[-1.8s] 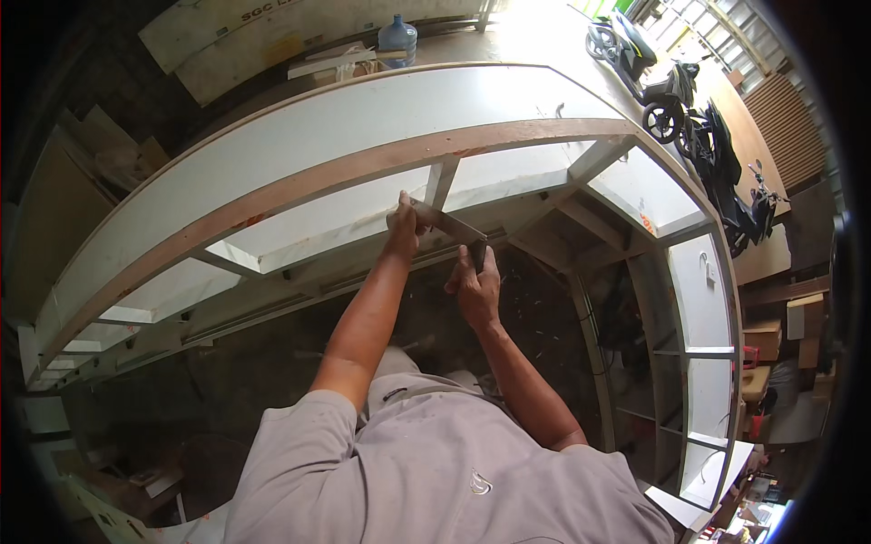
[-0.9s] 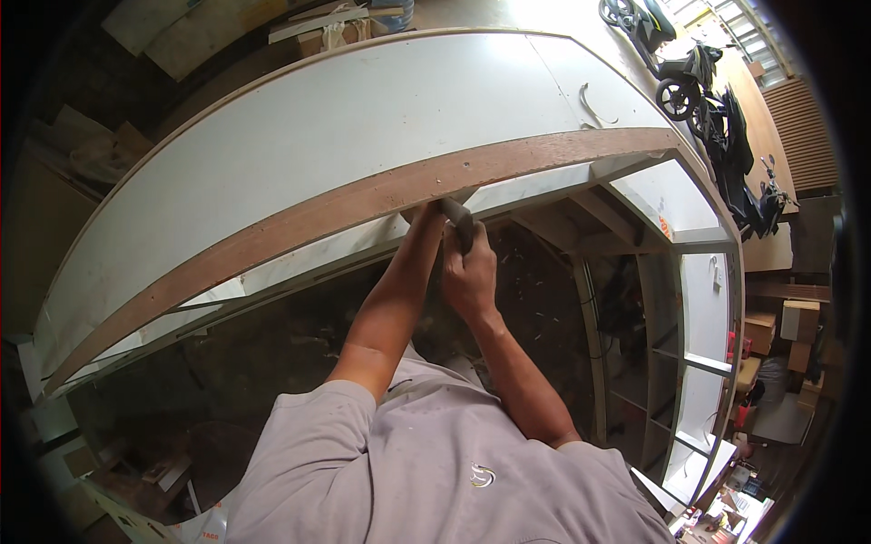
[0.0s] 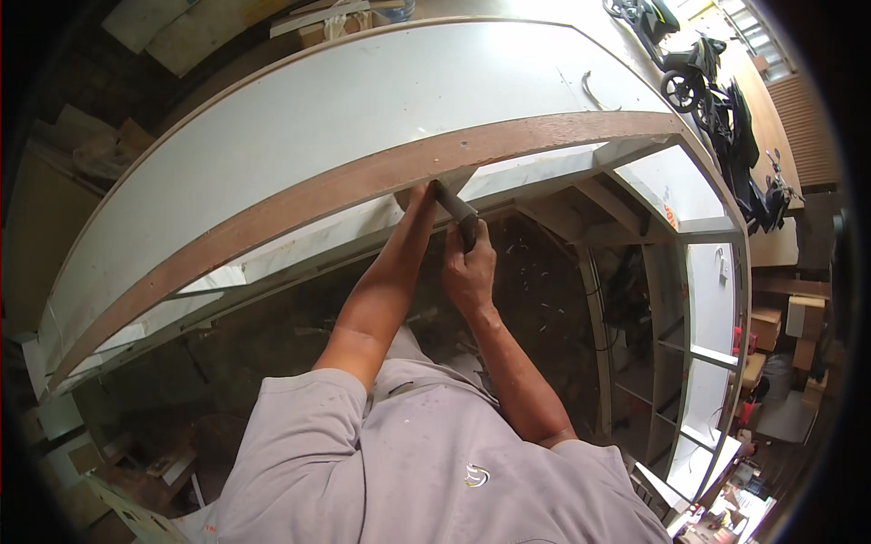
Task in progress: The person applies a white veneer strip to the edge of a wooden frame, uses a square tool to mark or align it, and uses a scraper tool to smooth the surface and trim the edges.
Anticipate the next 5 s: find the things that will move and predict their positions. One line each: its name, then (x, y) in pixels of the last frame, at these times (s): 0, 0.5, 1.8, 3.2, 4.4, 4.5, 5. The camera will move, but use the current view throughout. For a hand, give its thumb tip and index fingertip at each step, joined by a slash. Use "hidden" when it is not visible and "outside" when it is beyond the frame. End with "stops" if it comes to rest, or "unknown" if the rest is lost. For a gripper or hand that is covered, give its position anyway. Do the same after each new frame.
steel try square with red handle: (457, 208) (469, 207) (475, 193) (482, 246) (453, 305) (440, 282) (450, 215)
left hand: (433, 156)/(420, 162) (443, 156)/(430, 161) (446, 143)/(432, 144) (414, 172)/(398, 163) (442, 280)/(467, 297) (435, 272)/(451, 292) (382, 149)/(422, 147)
right hand: (454, 226)/(459, 230) (460, 229)/(461, 221) (455, 211)/(454, 206) (495, 274)/(496, 278) (465, 371)/(470, 353) (455, 364)/(460, 349) (471, 272)/(471, 261)

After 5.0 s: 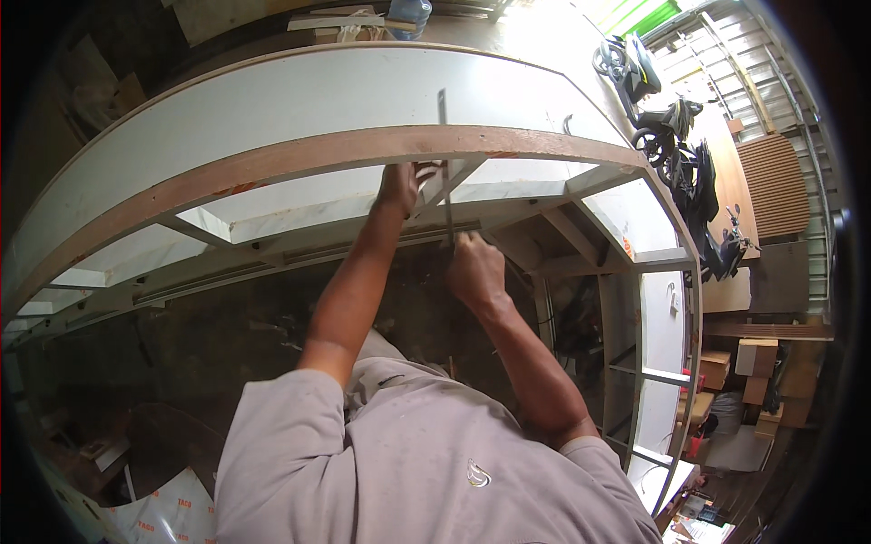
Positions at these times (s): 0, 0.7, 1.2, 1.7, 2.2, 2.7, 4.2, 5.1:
steel try square with red handle: (448, 201) (449, 180) (434, 181) (434, 188) (432, 189) (435, 193) (461, 182) (420, 172)
left hand: (397, 135)/(430, 142) (456, 89)/(463, 117) (445, 98)/(442, 119) (452, 122)/(428, 99) (439, 121)/(428, 94) (438, 113)/(447, 99) (457, 65)/(459, 74) (419, 112)/(415, 117)
right hand: (460, 255)/(461, 245) (448, 234)/(455, 210) (436, 230)/(437, 212) (436, 239)/(441, 217) (432, 235)/(438, 213) (431, 230)/(437, 211) (474, 244)/(476, 236) (423, 240)/(423, 234)

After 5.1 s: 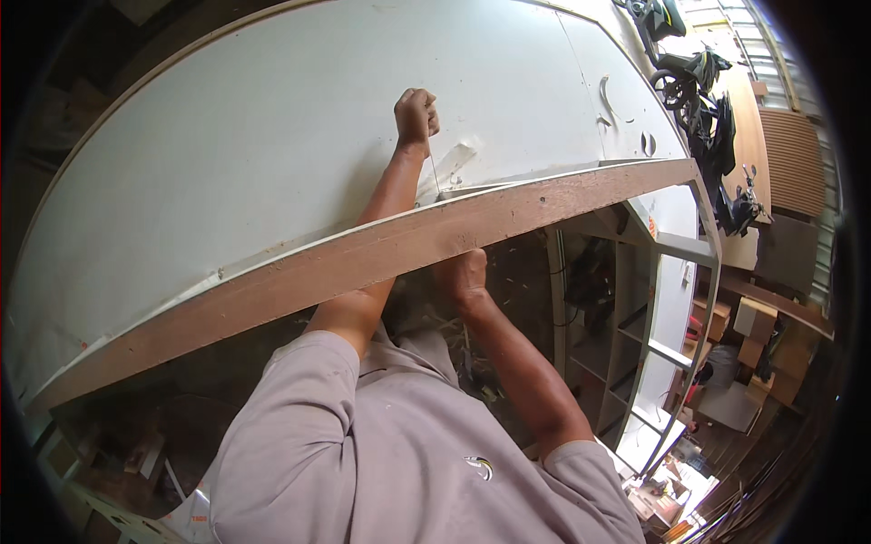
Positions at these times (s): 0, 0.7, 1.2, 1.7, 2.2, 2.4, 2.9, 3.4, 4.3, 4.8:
steel try square with red handle: (434, 174) (469, 354) (484, 370) (434, 316) (358, 252) (364, 235) (355, 246) (376, 217) (403, 199) (406, 201)
strip of clear protective film: hidden (422, 196) (409, 360) hidden hidden hidden hidden hidden hidden hidden
left hand: (428, 94)/(422, 103) (439, 210)/(436, 205) (402, 334)/(392, 333) (336, 278)/(321, 262) (337, 201)/(314, 211) (346, 185)/(321, 197) (337, 194)/(310, 206) (356, 171)/(331, 184) (388, 154)/(364, 166) (388, 155)/(363, 165)
right hand: (441, 253)/(440, 243) (490, 412)/(485, 405) (491, 428)/(480, 395) (475, 364)/(462, 346) (382, 274)/(365, 278) (381, 258)/(364, 264) (381, 267)/(366, 276) (396, 239)/(381, 246) (427, 226)/(411, 231) (432, 228)/(414, 238)

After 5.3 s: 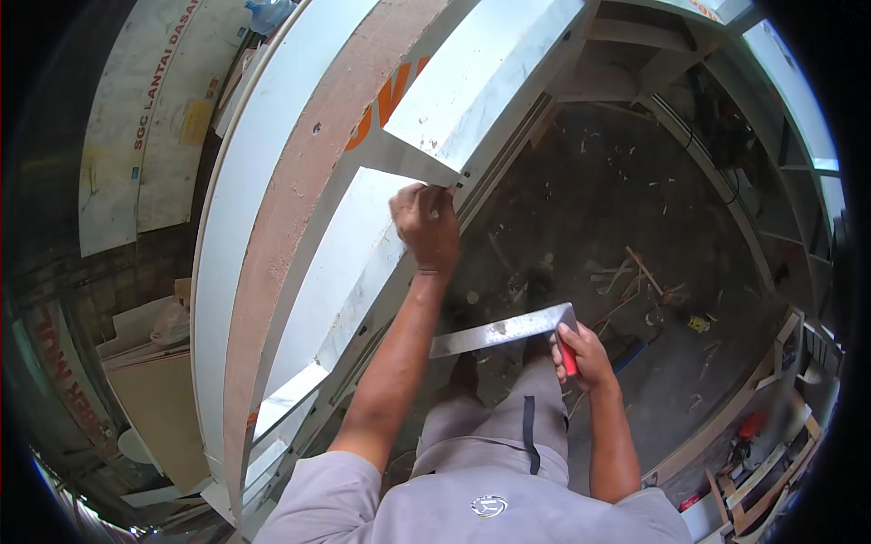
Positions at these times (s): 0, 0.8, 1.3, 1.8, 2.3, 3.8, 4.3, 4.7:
steel try square with red handle: (514, 328) (465, 355) (427, 235) (403, 241) (398, 257) (362, 300) (359, 313) (352, 320)
left hand: (448, 194)/(442, 190) (367, 302)/(374, 317) (418, 156)/(396, 139) (402, 170)/(395, 147) (386, 197)/(378, 181) (358, 259)/(349, 229) (352, 279)/(343, 248) (344, 293)/(335, 262)
right hand: (563, 324)/(556, 337) (534, 434)/(526, 390) (455, 287)/(435, 249) (436, 294)/(412, 260) (434, 307)/(406, 276) (385, 350)/(364, 326) (377, 363)/(356, 341) (370, 373)/(350, 352)

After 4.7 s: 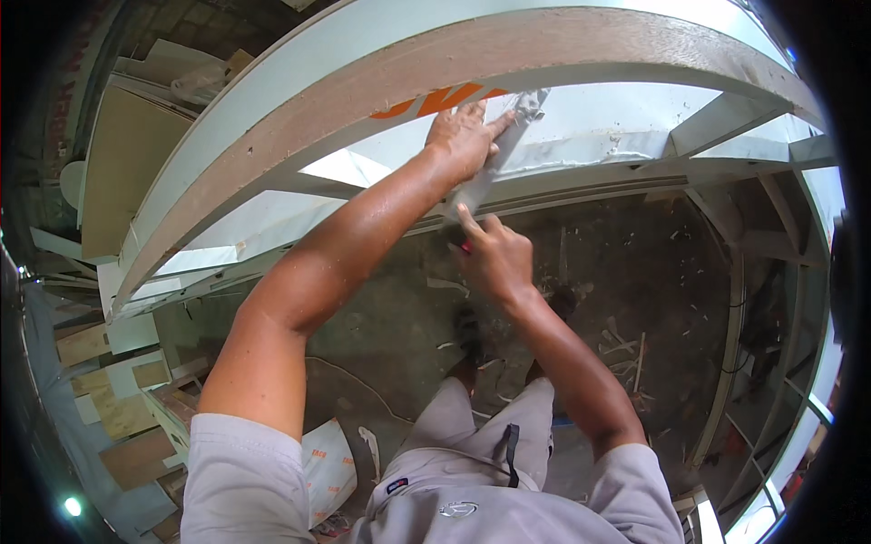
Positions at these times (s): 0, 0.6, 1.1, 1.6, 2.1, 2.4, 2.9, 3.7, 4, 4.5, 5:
steel try square with red handle: (486, 173) (465, 177) (475, 173) (467, 178) (685, 373) (701, 418) (682, 425) (626, 457) (632, 473) (663, 444) (659, 428)
strip of clear protective film: (531, 107) hidden hidden hidden (563, 158) (569, 149) (584, 148) (585, 143) (601, 152) (601, 150) (755, 398)
left hand: (494, 144)/(512, 113) (467, 148)/(483, 110) (492, 152)/(495, 113) (477, 132)/(461, 107) (564, 165)/(559, 158) (548, 162)/(551, 159) (549, 163)/(546, 162) (547, 139)/(543, 127) (559, 137)/(547, 135) (580, 140)/(574, 142) (745, 389)/(728, 376)
right hand: (453, 240)/(459, 199) (435, 247)/(437, 204) (467, 251)/(462, 208) (469, 243)/(463, 199) (641, 430)/(658, 403) (657, 445)/(676, 430) (649, 427)/(665, 421) (604, 447)/(617, 450) (613, 460)/(623, 462) (642, 434)/(652, 434) (641, 420)/(651, 418)

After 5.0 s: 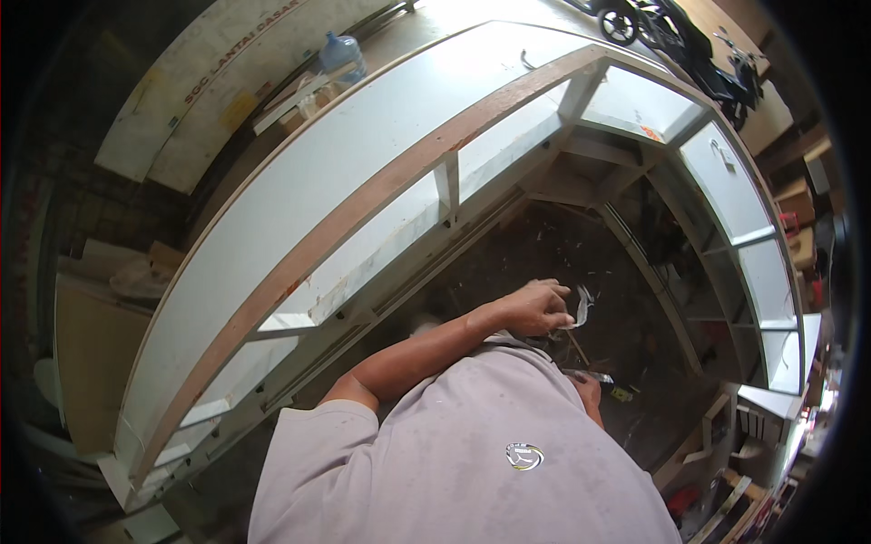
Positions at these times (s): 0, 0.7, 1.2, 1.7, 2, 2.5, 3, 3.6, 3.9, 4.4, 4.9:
steel try square with red handle: (588, 375) (613, 359) (600, 351) (590, 355) (594, 369) hidden hidden hidden hidden hidden (577, 332)
crumpled scrap of protective film: hidden (346, 284) (317, 289) (349, 277) (349, 279) (280, 314) (307, 312) (336, 290) (331, 282) (320, 297) (381, 403)
left hand: (566, 309)/(552, 311) (353, 286)/(348, 282) (323, 283)/(323, 282) (353, 276)/(346, 277) (350, 283)/(343, 276) (307, 260)/(297, 261) (325, 294)/(322, 292) (338, 294)/(332, 285) (336, 291)/(333, 283) (336, 297)/(335, 293) (370, 394)/(364, 397)
right hand: (565, 379)/(578, 374) (587, 361)/(597, 355) (569, 356)/(579, 351) (557, 356)/(571, 352) (557, 370)/(569, 367) (567, 355)/(571, 351) (569, 353)/(573, 349) (573, 357)/(581, 353) (571, 355)/(579, 350) (573, 353)/(581, 350) (556, 342)/(563, 337)

